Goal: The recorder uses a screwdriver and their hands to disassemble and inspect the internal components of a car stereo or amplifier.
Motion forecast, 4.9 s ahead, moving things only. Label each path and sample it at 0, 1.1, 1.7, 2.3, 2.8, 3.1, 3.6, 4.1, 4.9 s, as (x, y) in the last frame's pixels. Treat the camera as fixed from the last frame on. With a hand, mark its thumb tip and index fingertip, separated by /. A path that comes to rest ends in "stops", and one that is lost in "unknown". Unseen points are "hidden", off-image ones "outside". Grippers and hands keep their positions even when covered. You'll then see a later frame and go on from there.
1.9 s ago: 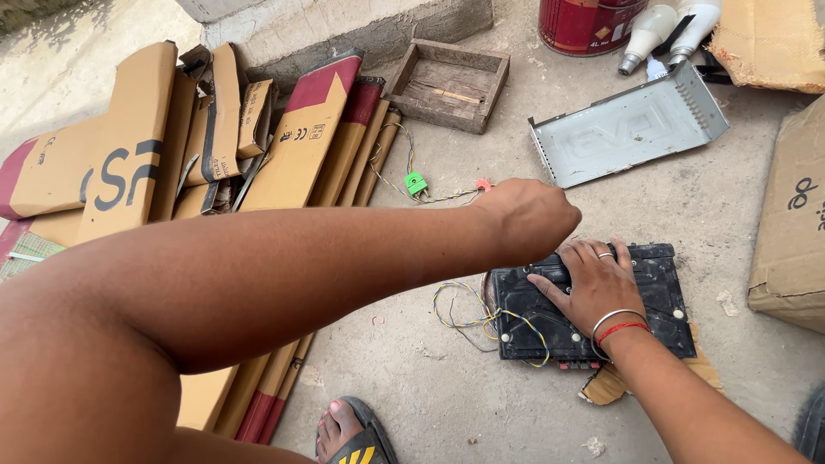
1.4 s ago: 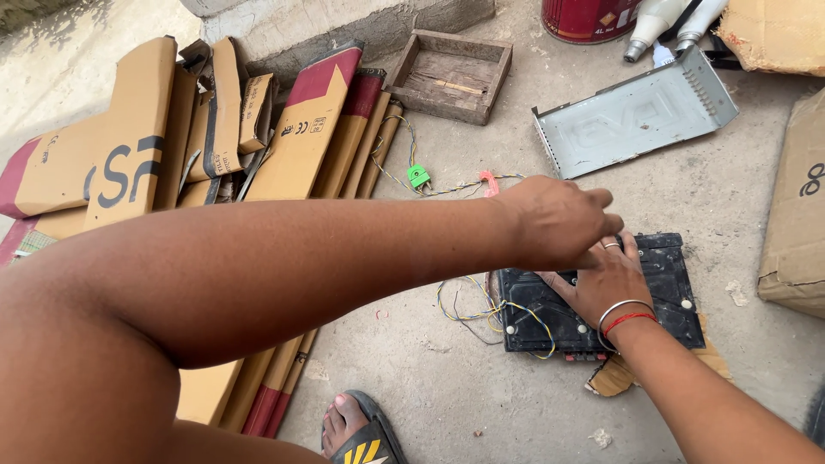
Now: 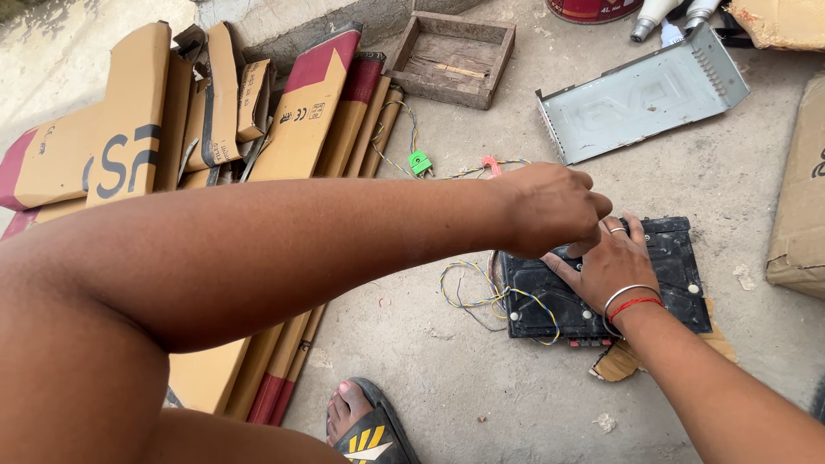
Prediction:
left hand: (554, 239)/(567, 254) (565, 246)/(582, 240) (518, 244)/(540, 261) (551, 204)/(570, 196) (586, 221)/(584, 202) (544, 214)/(560, 190) (569, 229)/(587, 218) (547, 222)/(582, 233) (550, 205)/(566, 193)

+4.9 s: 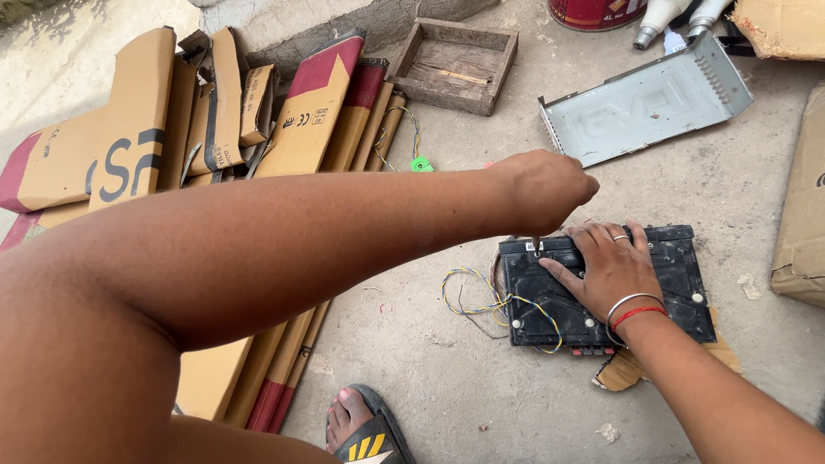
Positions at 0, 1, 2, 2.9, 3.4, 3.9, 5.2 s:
blue-handled screwdriver: (536, 242) hidden hidden hidden (520, 228) hidden hidden
left hand: (551, 211)/(567, 200) (552, 227)/(585, 230) (556, 253)/(583, 259) (547, 222)/(555, 222) (545, 200)/(511, 213) (558, 246)/(548, 238) (575, 232)/(580, 226)

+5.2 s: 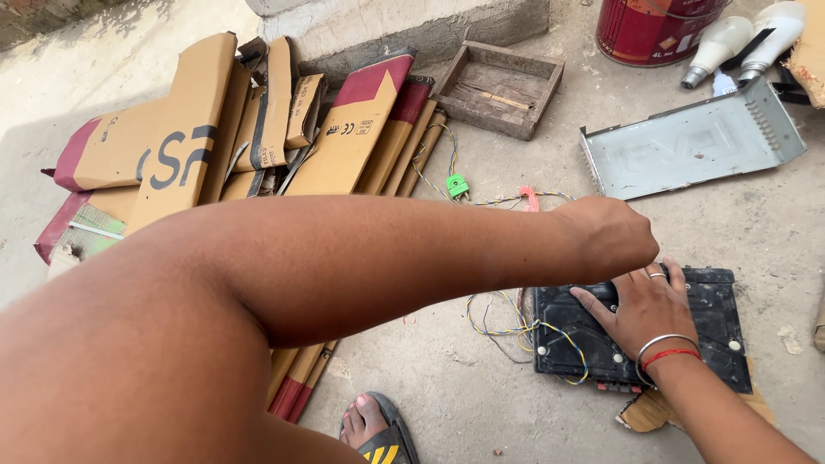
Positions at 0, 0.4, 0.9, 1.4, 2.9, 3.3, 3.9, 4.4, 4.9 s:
blue-handled screwdriver: hidden (573, 255) (572, 254) (595, 240) hidden (578, 264) (578, 260) (591, 263) (584, 264)
left hand: (610, 259)/(615, 254) (580, 226)/(587, 227) (571, 231)/(584, 234) (603, 213)/(601, 219) (588, 253)/(606, 245) (587, 239)/(599, 236) (592, 244)/(598, 237) (580, 266)/(595, 268) (632, 269)/(665, 225)
right hand: (575, 294)/(609, 257) (561, 307)/(585, 251) (560, 301)/(587, 254) (559, 302)/(584, 256) (561, 299)/(590, 257) (562, 299)/(590, 257) (562, 302)/(586, 258) (562, 300)/(588, 263) (565, 300)/(593, 266)

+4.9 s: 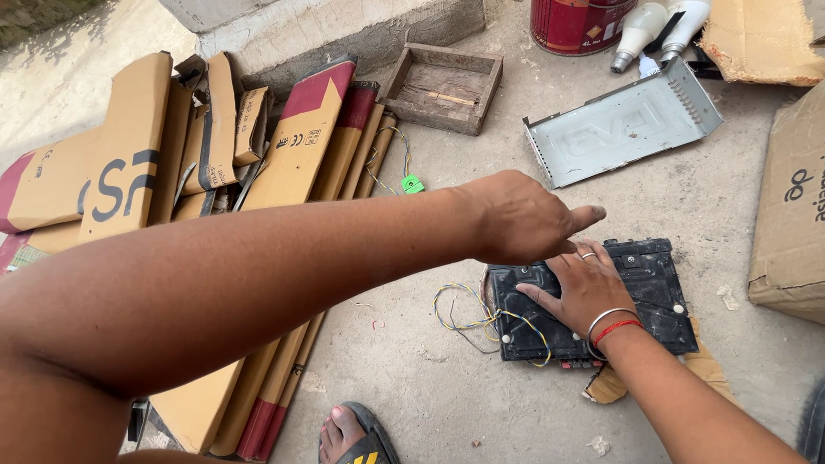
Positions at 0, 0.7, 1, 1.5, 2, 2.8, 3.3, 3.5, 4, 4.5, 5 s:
left hand: (571, 256)/(599, 211) (533, 246)/(581, 232) (549, 246)/(552, 236) (540, 240)/(581, 225) (529, 241)/(562, 242) (521, 240)/(567, 219) (539, 248)/(592, 230) (569, 266)/(593, 224) (542, 245)/(605, 219) (549, 247)/(591, 210) (529, 239)/(587, 221)

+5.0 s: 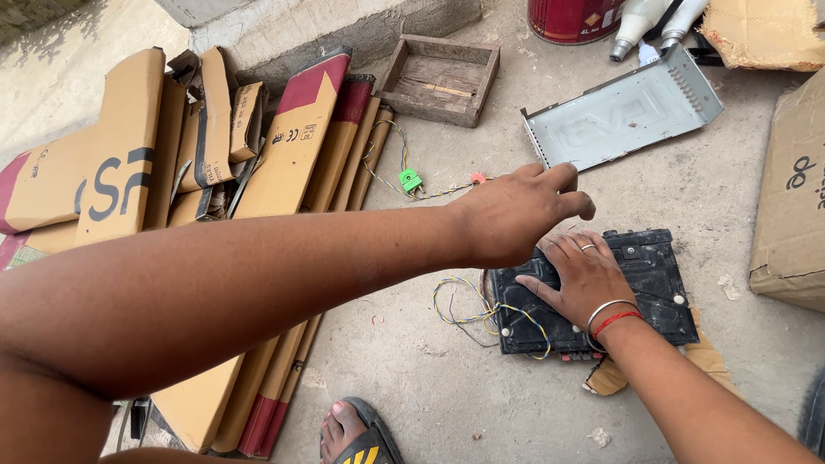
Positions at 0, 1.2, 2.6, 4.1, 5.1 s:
blue-handled screwdriver: hidden hidden hidden (437, 313) (405, 358)
left hand: (528, 231)/(587, 211) (541, 251)/(588, 222) (548, 236)/(600, 211) (535, 254)/(527, 225) (493, 276)/(494, 250)
right hand: (520, 281)/(544, 241) (520, 281)/(540, 240) (519, 282)/(549, 253) (523, 281)/(542, 241) (529, 279)/(532, 260)

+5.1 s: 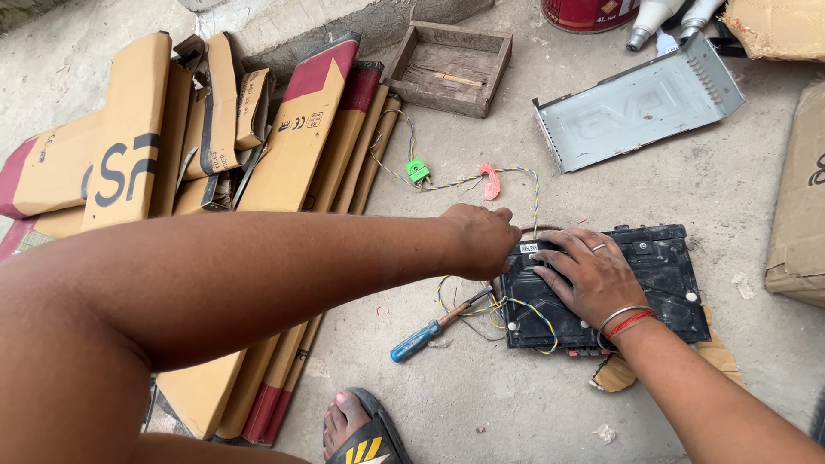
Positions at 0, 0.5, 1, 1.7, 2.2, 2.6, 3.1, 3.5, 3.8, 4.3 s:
black stereo unit: (603, 287) (603, 287) (603, 287) (603, 287) (614, 290) (615, 288) (625, 321) (672, 251) (664, 210) (563, 293)
left hand: (503, 269)/(504, 243) (498, 268)/(504, 242) (499, 267)/(506, 244) (531, 241)/(525, 225) (520, 249)/(523, 240) (519, 249)/(523, 237) (549, 292)/(534, 253) (562, 267)/(567, 210) (556, 214)/(575, 155) (476, 226)/(457, 197)
right hand: (539, 273)/(543, 254) (538, 274)/(540, 258) (539, 273)/(536, 262) (545, 256)/(541, 246) (552, 258)/(552, 246) (540, 257)/(558, 241) (561, 308)/(584, 255) (600, 280)/(614, 228) (594, 227)/(612, 169) (551, 344)/(549, 320)

